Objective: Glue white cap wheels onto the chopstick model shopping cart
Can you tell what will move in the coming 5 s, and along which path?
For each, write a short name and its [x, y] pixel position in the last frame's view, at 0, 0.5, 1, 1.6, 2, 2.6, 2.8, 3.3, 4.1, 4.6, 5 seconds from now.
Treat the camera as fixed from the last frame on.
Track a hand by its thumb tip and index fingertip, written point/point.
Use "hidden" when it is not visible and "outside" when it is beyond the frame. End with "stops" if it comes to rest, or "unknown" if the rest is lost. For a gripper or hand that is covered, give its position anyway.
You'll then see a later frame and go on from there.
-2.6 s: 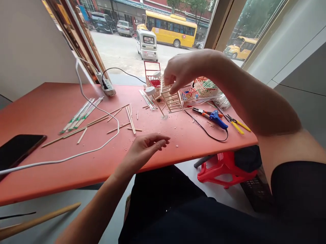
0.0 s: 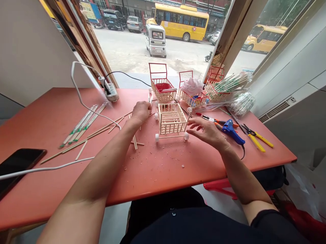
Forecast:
plastic-wrapped chopstick packets: [150, 97] [124, 100] [122, 105] stops
cut wooden stick: [134, 118] [134, 118] [134, 118] [134, 118] [137, 116] [136, 109] [142, 105] [166, 162] [159, 152] [162, 152] [158, 154]
short cut wooden stick: hidden hidden hidden hidden hidden hidden hidden hidden [140, 126] [131, 114] [130, 126]
cut wooden stick: [119, 141] [119, 141] [119, 141] [113, 148] stops
long wooden chopstick: [134, 141] [134, 141] [134, 141] [113, 144] [111, 146] [109, 149] stops
long wooden chopstick: [136, 141] [136, 141] [136, 141] [120, 142] stops
left hand: [151, 111]/[152, 113] [119, 112]/[123, 112] [129, 121]/[134, 120] [127, 124]/[128, 126] [131, 123]/[131, 121] [132, 114]/[134, 112] [128, 112]/[131, 112] [156, 152]/[155, 156] [135, 129]/[138, 129] [130, 120]/[130, 119] [126, 128]/[127, 128]
right hand: [185, 129]/[185, 124] [186, 131]/[186, 123] [188, 127]/[190, 122] [190, 125]/[191, 122] [189, 126]/[191, 123] [192, 123]/[193, 122] [199, 120]/[197, 116] [156, 166]/[163, 165] [156, 161]/[165, 165] [158, 158]/[163, 162] [157, 160]/[161, 164]

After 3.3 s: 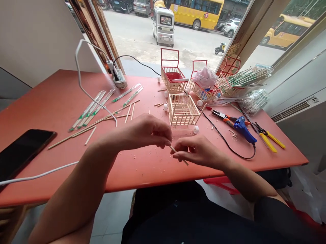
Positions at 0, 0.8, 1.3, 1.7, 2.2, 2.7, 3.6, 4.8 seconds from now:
cut wooden stick: [178, 155] [171, 144] [173, 144] [169, 146] [168, 146] [166, 149] [162, 146] [161, 150]
short cut wooden stick: hidden [147, 117] [141, 103] [139, 116] [137, 118] stops
left hand: [169, 144]/[166, 148] [143, 119]/[145, 119] [139, 109]/[139, 108] [134, 117]/[135, 117] [135, 112]/[138, 111] [148, 113]/[152, 112] [146, 113]/[150, 112] [157, 102]/[159, 105]
right hand: [168, 158]/[173, 158] [167, 153]/[174, 157] [168, 150]/[173, 154] [168, 152]/[170, 156] [168, 152]/[171, 158] [167, 154]/[168, 161] [165, 151]/[166, 149] [169, 151]/[169, 156]

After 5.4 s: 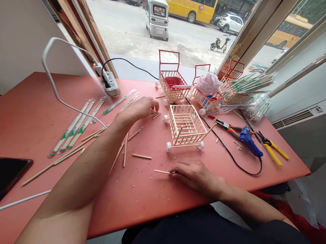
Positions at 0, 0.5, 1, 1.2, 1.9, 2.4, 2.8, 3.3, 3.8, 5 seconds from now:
cut wooden stick: [164, 172] [164, 172] [163, 173] [164, 170] [167, 168] [168, 165] [170, 174] [178, 177] stops
cut wooden stick: [117, 157] [117, 157] [117, 157] [117, 157] [118, 154] [119, 151] [116, 148] [199, 146] hidden [177, 152]
left hand: [153, 113]/[156, 113] [154, 116]/[152, 116] [151, 117]/[147, 119] [147, 117]/[144, 118] [132, 147]/[135, 148] [114, 156]/[111, 162] [107, 152]/[106, 157] [194, 147]/[191, 152] [157, 146]/[156, 150] [161, 157]/[162, 162]
right hand: [172, 173]/[172, 177] [172, 171]/[173, 176] [172, 173]/[172, 176] [172, 171]/[171, 173] [176, 163]/[177, 168] [177, 161]/[178, 165] [175, 164]/[176, 163] [206, 152]/[202, 146] [202, 137]/[204, 142] [212, 159]/[211, 157]

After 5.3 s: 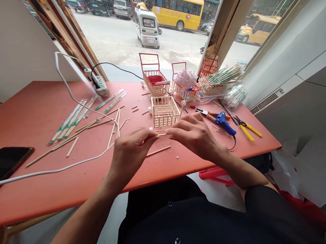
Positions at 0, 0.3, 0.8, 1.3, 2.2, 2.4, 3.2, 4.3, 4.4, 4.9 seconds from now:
cut wooden stick: [162, 135] [170, 116] [161, 106] [160, 106] [167, 108] stops
left hand: [154, 135]/[156, 140] [142, 121]/[143, 127] [154, 109]/[155, 105] [156, 109]/[157, 107] stops
right hand: [169, 136]/[169, 134] [172, 114]/[174, 120] [166, 103]/[167, 109] [164, 104]/[166, 110] [180, 106]/[178, 107] [179, 107]/[177, 109] [179, 108]/[180, 108] [180, 106]/[181, 108] stops

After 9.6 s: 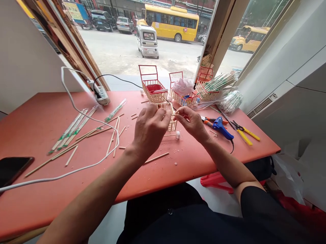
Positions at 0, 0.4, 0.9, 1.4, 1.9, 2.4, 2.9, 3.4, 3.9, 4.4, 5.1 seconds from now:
cut wooden stick: [172, 115] [171, 114] [172, 114] [164, 112] [164, 112] [160, 112] [158, 113] [159, 113] [161, 127] [159, 140] [156, 145]
left hand: [165, 114]/[172, 111] [166, 113]/[170, 114] [167, 112]/[170, 113] [146, 111]/[151, 105] [151, 117]/[153, 113] [155, 115]/[155, 113] [155, 115]/[155, 115] [153, 116]/[153, 114] [157, 129]/[154, 130] [158, 145]/[153, 147] [156, 149]/[150, 152]
right hand: [172, 114]/[175, 117] [172, 115]/[175, 116] [172, 114]/[174, 117] [173, 114]/[173, 113] [175, 109]/[172, 107] [163, 113]/[163, 111] [161, 110]/[162, 113] [163, 110]/[163, 113] [167, 124]/[165, 125] [169, 138]/[163, 140] [165, 143]/[162, 146]

